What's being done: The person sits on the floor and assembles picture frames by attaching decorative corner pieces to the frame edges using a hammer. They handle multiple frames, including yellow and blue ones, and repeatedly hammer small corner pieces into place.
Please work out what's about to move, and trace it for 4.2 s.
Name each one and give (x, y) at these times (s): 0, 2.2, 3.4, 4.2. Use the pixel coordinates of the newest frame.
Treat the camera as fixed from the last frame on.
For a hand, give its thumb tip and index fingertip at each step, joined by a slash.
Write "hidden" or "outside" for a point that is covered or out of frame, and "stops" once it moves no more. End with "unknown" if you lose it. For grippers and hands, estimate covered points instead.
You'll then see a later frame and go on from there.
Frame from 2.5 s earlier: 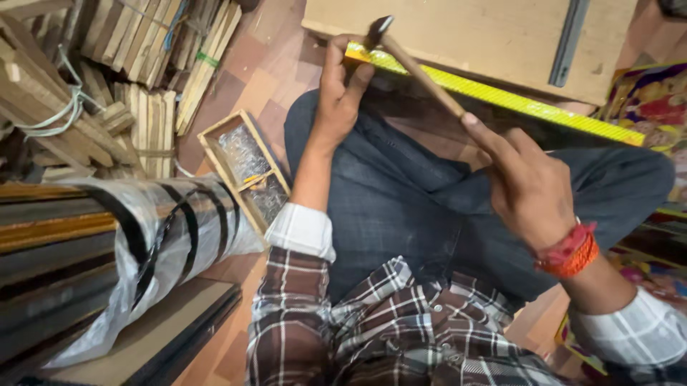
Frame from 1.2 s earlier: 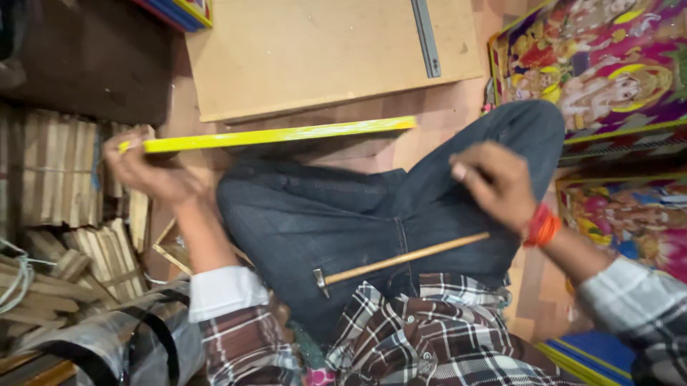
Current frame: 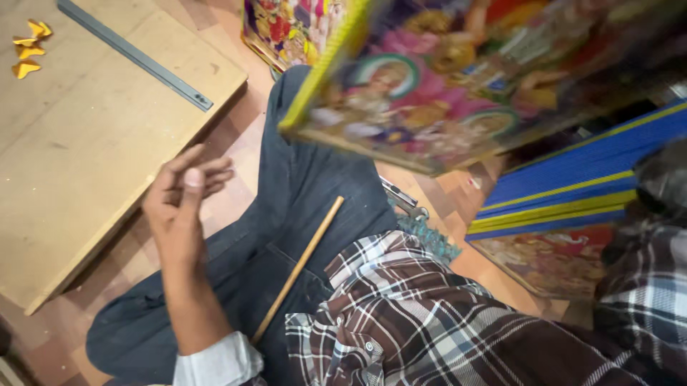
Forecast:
yellow-edged frame with picture of green-haloed deities: (472, 75) hidden hidden (402, 206)
yellow-edged frame with blue picture: hidden outside (111, 315) (90, 329)
golden corner piece: hidden hidden (139, 121) (137, 198)
left hand: (188, 174)/(194, 159) outside (187, 242)/(154, 205) (119, 224)/(107, 219)
right hand: outside (200, 118)/(169, 88) (143, 129)/(134, 122) (165, 185)/(145, 168)

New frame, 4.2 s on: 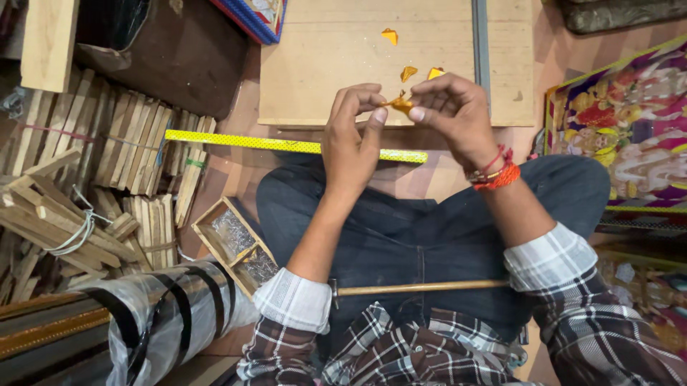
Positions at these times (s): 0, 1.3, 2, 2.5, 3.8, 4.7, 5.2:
small hammer with wooden handle: (416, 288) (416, 288) (416, 288) (416, 288) (416, 288) (416, 288) (465, 231)
yellow-edged frame with blue picture: (295, 148) (295, 148) (279, 154) (279, 159) (294, 142) (289, 143) (287, 144)
golden corner piece: (399, 104) (374, 111) (383, 135) (409, 163) (418, 139) stops
left hand: (383, 108)/(379, 99) (367, 122)/(368, 101) (365, 145)/(378, 121) (321, 154)/(320, 132) (229, 227)/(225, 226) (399, 150)/(402, 140) (403, 146)/(404, 139)
right hand: (413, 113)/(416, 91) (383, 114)/(384, 100) (392, 137)/(395, 129) (417, 168)/(420, 158) (418, 147)/(429, 128) (424, 181)/(423, 154) (489, 269)/(488, 238)

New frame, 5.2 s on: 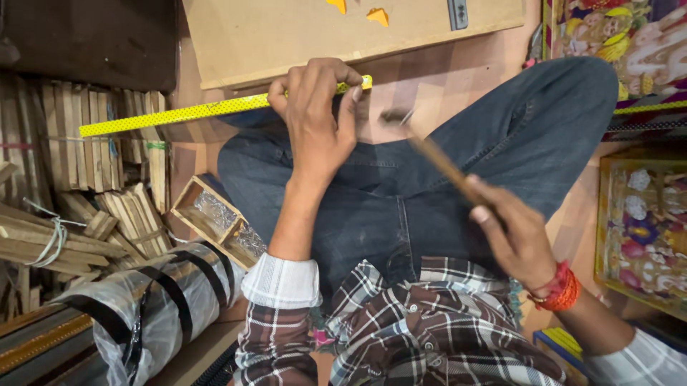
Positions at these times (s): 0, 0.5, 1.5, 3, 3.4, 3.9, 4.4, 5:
small hammer with wooden handle: (451, 172) (433, 138) (442, 126) (482, 87) (307, 20) (233, 5) (223, 14) (224, 38)
yellow-edged frame with blue picture: (228, 113) (228, 115) (226, 117) (209, 118) (328, 85) (332, 84) (310, 92) (343, 109)
golden corner piece: (366, 83) (369, 81) (365, 82) (338, 67) (175, 82) (195, 73) (182, 80) (204, 111)
left hand: (355, 91)/(353, 82) (359, 90)/(354, 80) (358, 92)/(341, 59) (351, 81)/(318, 61) (199, 72)/(196, 62) (186, 157)/(164, 150) (204, 197)/(201, 191) (203, 107)/(198, 101)
right hand: (475, 211)/(472, 179) (462, 196)/(458, 161) (480, 183)/(471, 154) (487, 185)/(501, 129) (291, 121)/(279, 81) (227, 80)/(222, 63) (215, 86)/(207, 69) (217, 116)/(209, 100)

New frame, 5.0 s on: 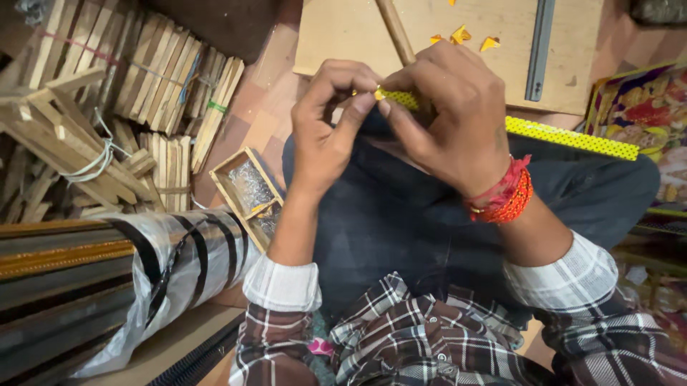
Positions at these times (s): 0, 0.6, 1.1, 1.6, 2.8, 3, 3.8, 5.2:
small hammer with wooden handle: (401, 43) (456, 124) (484, 146) (446, 142) (449, 153) (526, 120) (445, 257) (454, 247)
yellow-edged frame with blue picture: (502, 131) (493, 120) (488, 130) (480, 138) (474, 139) (475, 139) (351, 93) (347, 61)
golden corner piece: (376, 94) (356, 91) (351, 101) (356, 102) (357, 105) (359, 105) (230, 50) (232, 14)
golden corner piece: (470, 70) (470, 70) (470, 70) (470, 70) (470, 70) (470, 70) (470, 70) (456, 61)
left hand: (374, 91)/(372, 84) (369, 94)/(366, 87) (369, 96)/(368, 89) (387, 112)/(376, 87) (391, 113)/(373, 87) (391, 113)/(371, 85) (242, 54)/(233, 48) (449, 74)/(478, 33)
right hand: (384, 102)/(393, 86) (530, 191)/(519, 159) (557, 208)/(534, 173) (570, 217)/(543, 177) (553, 202)/(545, 180) (564, 210)/(554, 164) (485, 265)/(475, 250) (478, 60)/(493, 49)

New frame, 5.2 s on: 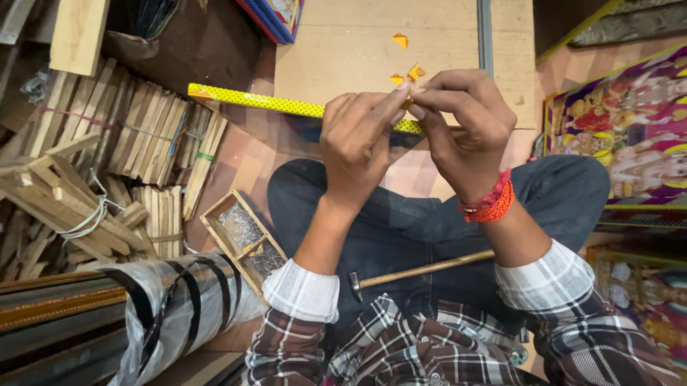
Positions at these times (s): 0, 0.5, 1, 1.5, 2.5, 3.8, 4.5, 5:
small hammer with wooden handle: (424, 270) (424, 270) (424, 270) (424, 270) (424, 270) (424, 270) (424, 270) (482, 187)
yellow-edged frame with blue picture: (303, 116) (303, 116) (302, 109) (299, 110) (311, 102) (313, 107) (314, 101) (309, 101)
golden corner piece: (200, 92) (200, 92) (202, 80) (203, 79) (207, 59) (205, 66) (214, 72) (217, 73)
golden corner piece: (409, 100) (410, 105) (406, 110) (407, 100) (417, 97) (415, 107) (406, 120) (397, 121)
left hand: (393, 115)/(406, 82) (396, 111)/(409, 79) (383, 118)/(406, 93) (384, 114)/(408, 85) (252, 215)/(251, 208) (233, 187)/(227, 186) (405, 118)/(409, 107) (406, 113)/(402, 108)
right hand: (414, 101)/(421, 93) (421, 108)/(433, 84) (413, 110)/(424, 98) (419, 108)/(433, 104) (427, 100)/(435, 101) (422, 109)/(439, 103) (441, 157)/(437, 129) (510, 236)/(510, 200)

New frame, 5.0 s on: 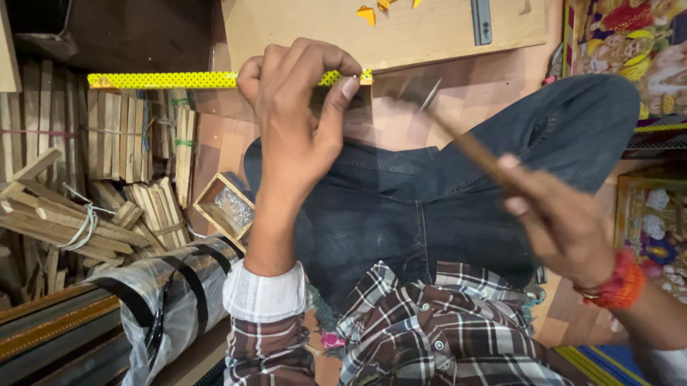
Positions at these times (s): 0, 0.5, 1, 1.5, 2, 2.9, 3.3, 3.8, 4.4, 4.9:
small hammer with wooden handle: (472, 148) (455, 117) (549, 112) (433, 104) (430, 100) (449, 133) (480, 85) (301, 133) (292, 126) (266, 89)
yellow-edged frame with blue picture: (231, 88) (224, 96) (220, 96) (222, 96) (222, 98) (219, 100) (346, 105) (395, 105) (387, 107) (365, 117)
golden corner piece: (101, 83) (90, 93) (89, 93) (90, 95) (90, 96) (90, 99) hidden hidden hidden hidden
golden corner piece: (365, 77) (361, 82) (355, 82) (358, 83) (356, 85) (355, 90) (217, 79) (261, 106) (261, 107) (250, 112)
left hand: (354, 80)/(348, 75) (352, 86)/(345, 77) (351, 93)/(322, 45) (348, 92)/(320, 56) (350, 93)/(318, 56) (367, 104)/(349, 82) (255, 94)/(235, 84) (270, 112)/(269, 102) (270, 114)/(270, 108) (259, 130)/(249, 119)
right hand: (511, 200)/(507, 160) (516, 184)/(503, 148) (565, 170)/(559, 139) (527, 180)/(498, 140) (516, 177)/(483, 139) (498, 202)/(492, 162) (480, 194)/(494, 138) (365, 185)/(339, 154) (354, 173)/(326, 139) (279, 122)/(274, 112)

